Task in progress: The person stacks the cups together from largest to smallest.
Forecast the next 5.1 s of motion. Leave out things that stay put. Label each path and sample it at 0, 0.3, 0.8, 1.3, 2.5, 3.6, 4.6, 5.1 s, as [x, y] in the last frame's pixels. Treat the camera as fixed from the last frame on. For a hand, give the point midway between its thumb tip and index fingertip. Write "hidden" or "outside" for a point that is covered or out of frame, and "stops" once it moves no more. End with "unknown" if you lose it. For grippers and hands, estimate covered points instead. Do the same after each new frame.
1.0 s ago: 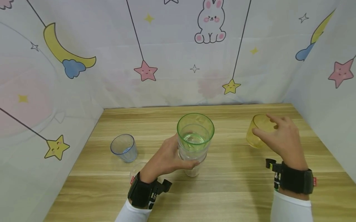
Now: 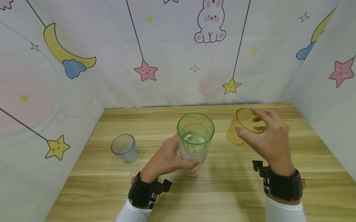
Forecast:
yellow translucent cup: [243, 127] [243, 127] [242, 126] [241, 126] [236, 124] [233, 114] [221, 111] [202, 119]
right hand: [239, 118] [238, 118] [238, 119] [237, 119] [232, 117] [229, 106] [215, 103] [195, 113]

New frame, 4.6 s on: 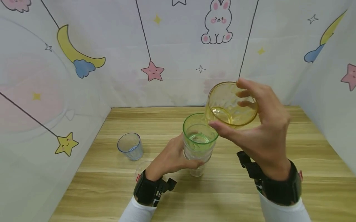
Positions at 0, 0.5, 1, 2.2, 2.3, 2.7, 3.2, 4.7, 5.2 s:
yellow translucent cup: [228, 110] [208, 118] [201, 125] stops
left hand: [199, 147] [198, 147] [198, 149] [198, 148] [198, 148] [198, 148] [196, 147] [166, 134] [155, 130]
right hand: [223, 101] [202, 111] [194, 119] [194, 131] [193, 133] [190, 142] stops

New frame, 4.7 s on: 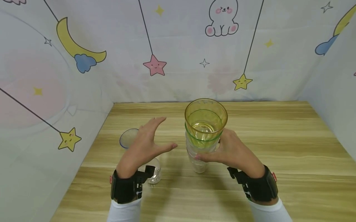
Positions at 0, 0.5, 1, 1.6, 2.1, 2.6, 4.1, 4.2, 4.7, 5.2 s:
left hand: [169, 131] [158, 126] [150, 125] [141, 125] [138, 127] [135, 129] [133, 137] [133, 137] [133, 135] [133, 132]

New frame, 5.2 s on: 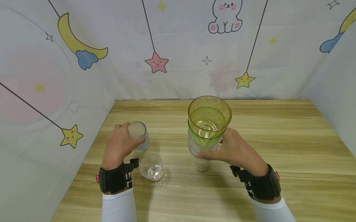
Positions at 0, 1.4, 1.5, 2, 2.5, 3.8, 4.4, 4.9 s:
blue translucent cup: [139, 136] [144, 127] [144, 127] [146, 125] [150, 122] [161, 120] stops
left hand: [135, 130] [142, 121] [142, 120] [144, 118] [148, 116] [156, 116] stops

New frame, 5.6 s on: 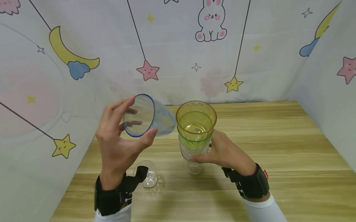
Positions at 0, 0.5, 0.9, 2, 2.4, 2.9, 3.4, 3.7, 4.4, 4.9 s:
blue translucent cup: [150, 116] [146, 111] [149, 107] [180, 105] [193, 111] stops
left hand: [142, 112] [137, 108] [138, 104] [179, 100] [195, 108] [187, 107] [188, 119] [186, 125] [181, 136] [175, 141]

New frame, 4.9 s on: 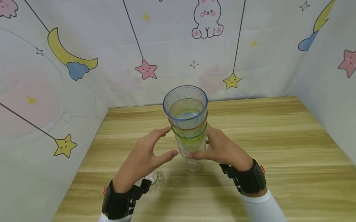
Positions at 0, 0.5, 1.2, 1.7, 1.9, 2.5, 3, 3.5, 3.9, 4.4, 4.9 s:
small clear cup: [151, 176] [151, 176] [151, 176] [151, 176] [151, 176] [148, 171] [150, 166] [154, 159] [157, 153] [158, 147] [158, 141]
left hand: [172, 139] [167, 143] [161, 151] [158, 154] [157, 157] [153, 166] [154, 161] [158, 152] [158, 145] [156, 137] [152, 129]

